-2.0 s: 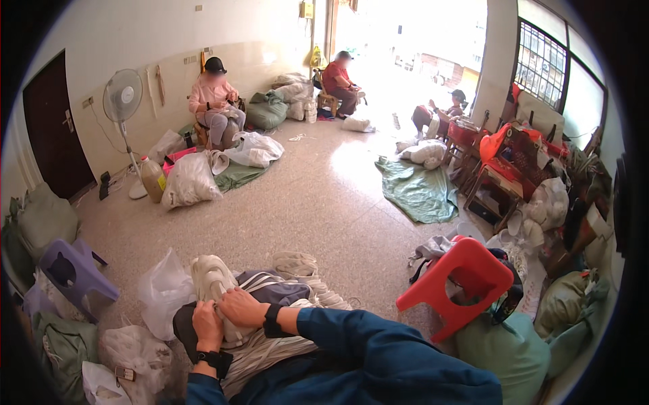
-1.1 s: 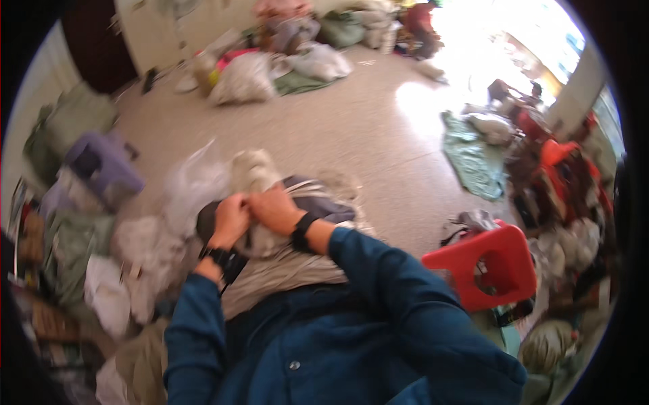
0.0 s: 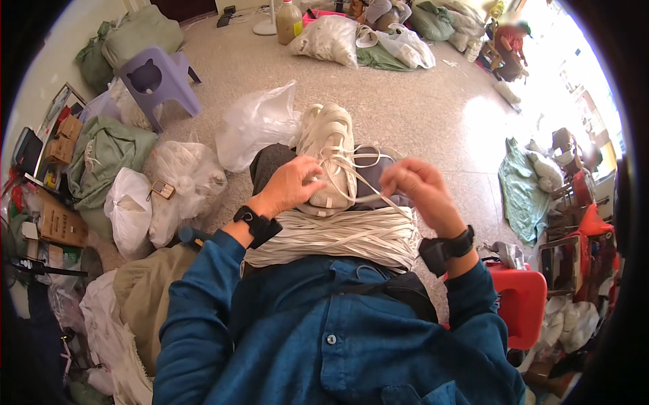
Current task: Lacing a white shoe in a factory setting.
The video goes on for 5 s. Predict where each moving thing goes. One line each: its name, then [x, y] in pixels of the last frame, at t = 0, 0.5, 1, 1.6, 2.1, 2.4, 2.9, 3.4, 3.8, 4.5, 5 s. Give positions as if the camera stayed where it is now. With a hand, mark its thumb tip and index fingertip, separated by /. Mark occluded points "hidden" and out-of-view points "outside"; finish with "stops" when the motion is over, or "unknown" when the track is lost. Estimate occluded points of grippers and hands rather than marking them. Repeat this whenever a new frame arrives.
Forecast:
white shoe: [331, 168] [329, 168] [323, 148] [330, 157] [330, 160] [331, 156] [325, 167] stops
flat white shoelace: [347, 172] [334, 169] [303, 176] [328, 174] [348, 168] [416, 182] [399, 189] [352, 178] [355, 184] [354, 181] [338, 171]
left hand: [319, 179]/[319, 173] [302, 182]/[305, 179] [291, 182]/[296, 184] [316, 177]/[318, 178] [343, 179]/[309, 151] [344, 180]/[310, 151] [373, 212]/[377, 200] [360, 210]/[357, 208] [359, 209]/[356, 206] [349, 204]/[346, 204] [346, 201]/[342, 201]
right hand: [395, 171]/[388, 180] [358, 150]/[353, 149] [310, 173]/[308, 173] [330, 187]/[328, 181] [365, 179]/[357, 177] [555, 206]/[537, 187] [516, 114]/[498, 111] [359, 152]/[352, 142] [352, 161]/[351, 155] [340, 137]/[333, 136] [353, 174]/[358, 173]

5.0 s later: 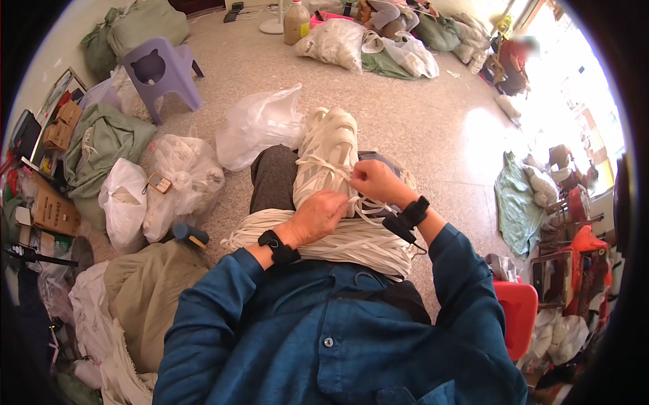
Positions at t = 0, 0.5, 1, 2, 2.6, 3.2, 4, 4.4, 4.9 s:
white shoe: [326, 170] [326, 172] [324, 167] [326, 173] [326, 171] [324, 170] [323, 170] [318, 161] [317, 157]
flat white shoelace: [340, 177] [339, 174] [332, 171] [355, 231] [367, 214] [348, 200] [356, 180] [337, 183] [340, 197]
left hand: [346, 208]/[342, 207] [346, 206]/[340, 206] [343, 205]/[340, 205] [399, 342]/[390, 349] [361, 227]/[352, 225] [355, 230]/[349, 229] [350, 225]/[344, 223] [347, 213]/[346, 207] [328, 205]/[330, 200]
right hand: [353, 181]/[359, 180] [340, 112]/[325, 102] [348, 119]/[340, 110] [339, 141]/[336, 141] [400, 210]/[395, 216] [358, 171]/[353, 167] [381, 189]/[383, 180] [339, 173]/[340, 170] [336, 173]/[339, 170]

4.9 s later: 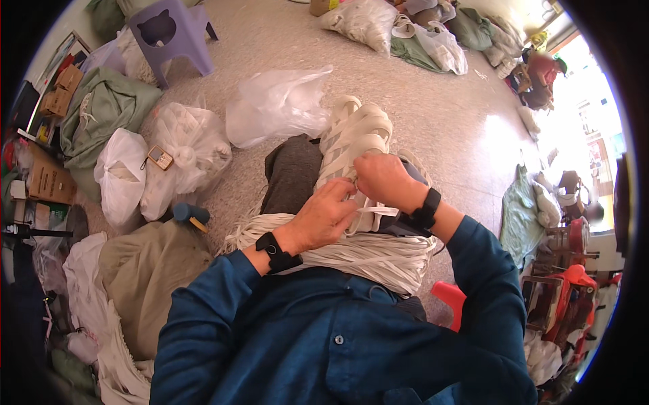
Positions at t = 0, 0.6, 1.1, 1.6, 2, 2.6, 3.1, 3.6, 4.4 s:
white shoe: [347, 160] [347, 160] [344, 163] [344, 165] [352, 172] [353, 180] [358, 176] stops
flat white shoelace: [363, 205] [363, 206] [361, 207] [361, 205] [363, 198] [357, 230] [353, 210] [354, 201] [361, 196]
left hand: [351, 215]/[353, 210] [351, 218]/[351, 212] [348, 216]/[350, 211] [348, 216]/[351, 211] [347, 217]/[350, 210] [361, 270]/[356, 292] [351, 240]/[341, 242] [339, 219]/[335, 223] [354, 206]/[352, 214]
right hand: [361, 176]/[365, 172] [366, 172]/[366, 171] [360, 176]/[359, 175] [362, 172]/[359, 170] [348, 152]/[347, 138] [353, 155]/[352, 136] [375, 188]/[376, 184] [376, 185]/[375, 185] [377, 158]/[385, 155]

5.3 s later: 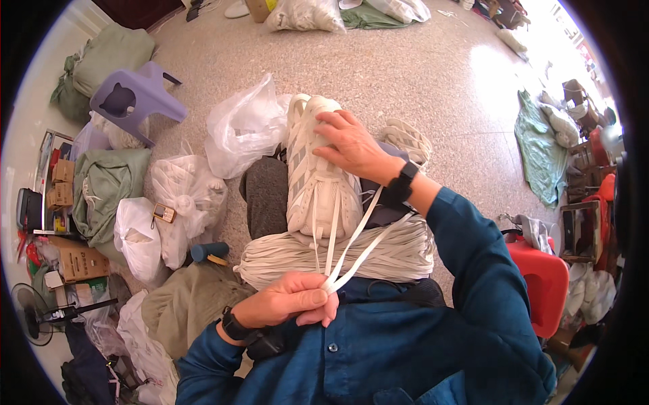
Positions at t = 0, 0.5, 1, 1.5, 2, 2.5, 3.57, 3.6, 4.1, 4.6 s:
white shoe: [321, 182] [315, 182] [307, 180] [312, 181] [318, 180] [320, 182] [322, 177] stops
flat white shoelace: [331, 248] [335, 242] [328, 220] [327, 216] [326, 214] [323, 203] [317, 252] [316, 252] [351, 236] [331, 201]
left hand: [322, 294]/[331, 315] [374, 331]/[368, 320] [319, 240]/[316, 233] [316, 234]/[311, 232] [313, 233]/[309, 231] [301, 209]/[300, 202] [301, 311]/[321, 328] [303, 319]/[325, 332] [374, 323]/[385, 326] [304, 196]/[304, 186]
right hand: [319, 152]/[318, 132] [336, 181]/[333, 176] [326, 177]/[329, 173] [335, 181]/[338, 177] [347, 181]/[350, 176] [327, 161]/[340, 162] [339, 163]/[348, 164] [345, 169]/[351, 170] [333, 222]/[313, 200] [343, 229]/[343, 226]

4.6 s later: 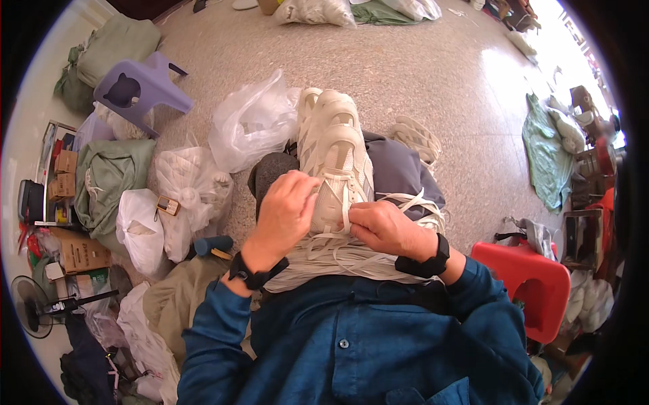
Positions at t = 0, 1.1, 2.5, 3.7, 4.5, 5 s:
flat white shoelace: [343, 200] [349, 204] [341, 189] [384, 199] [352, 187] [346, 184]
left hand: [315, 195]/[315, 184] [334, 202]/[331, 198] [237, 207]/[246, 194] [330, 197]/[322, 195] [361, 212]/[350, 189] [364, 214]/[350, 187]
right hand: [353, 229]/[353, 225] [372, 241]/[369, 232] [415, 212]/[419, 224] [550, 251]/[547, 246] [376, 201]/[370, 202] [371, 189]/[374, 187]

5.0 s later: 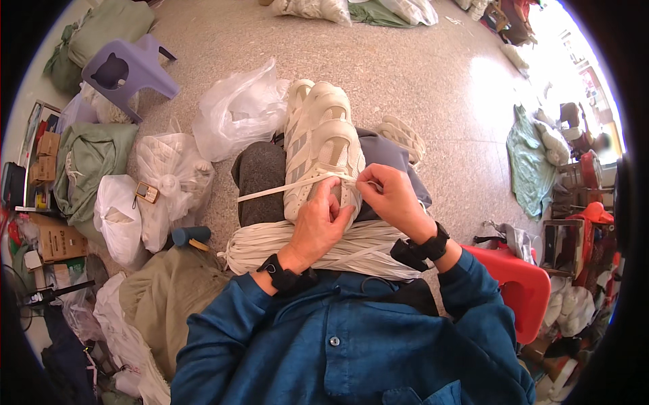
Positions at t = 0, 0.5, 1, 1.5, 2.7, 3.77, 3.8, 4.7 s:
flat white shoelace: [335, 177] [325, 177] [326, 178] [323, 175] [333, 185] [334, 183] [333, 183] [294, 194]
left hand: [351, 208]/[338, 181] [350, 207]/[340, 181] [333, 196]/[342, 181] [335, 189]/[334, 187] [319, 179]/[322, 172] [322, 197]/[324, 184] [321, 196]/[324, 184] [188, 299]/[189, 298]
right hand: [360, 183]/[362, 182] [349, 184]/[353, 181] [344, 194]/[360, 194] [346, 188]/[355, 181] [344, 191]/[348, 185] [343, 199]/[355, 197] [342, 198]/[355, 197] [353, 195]/[354, 180]

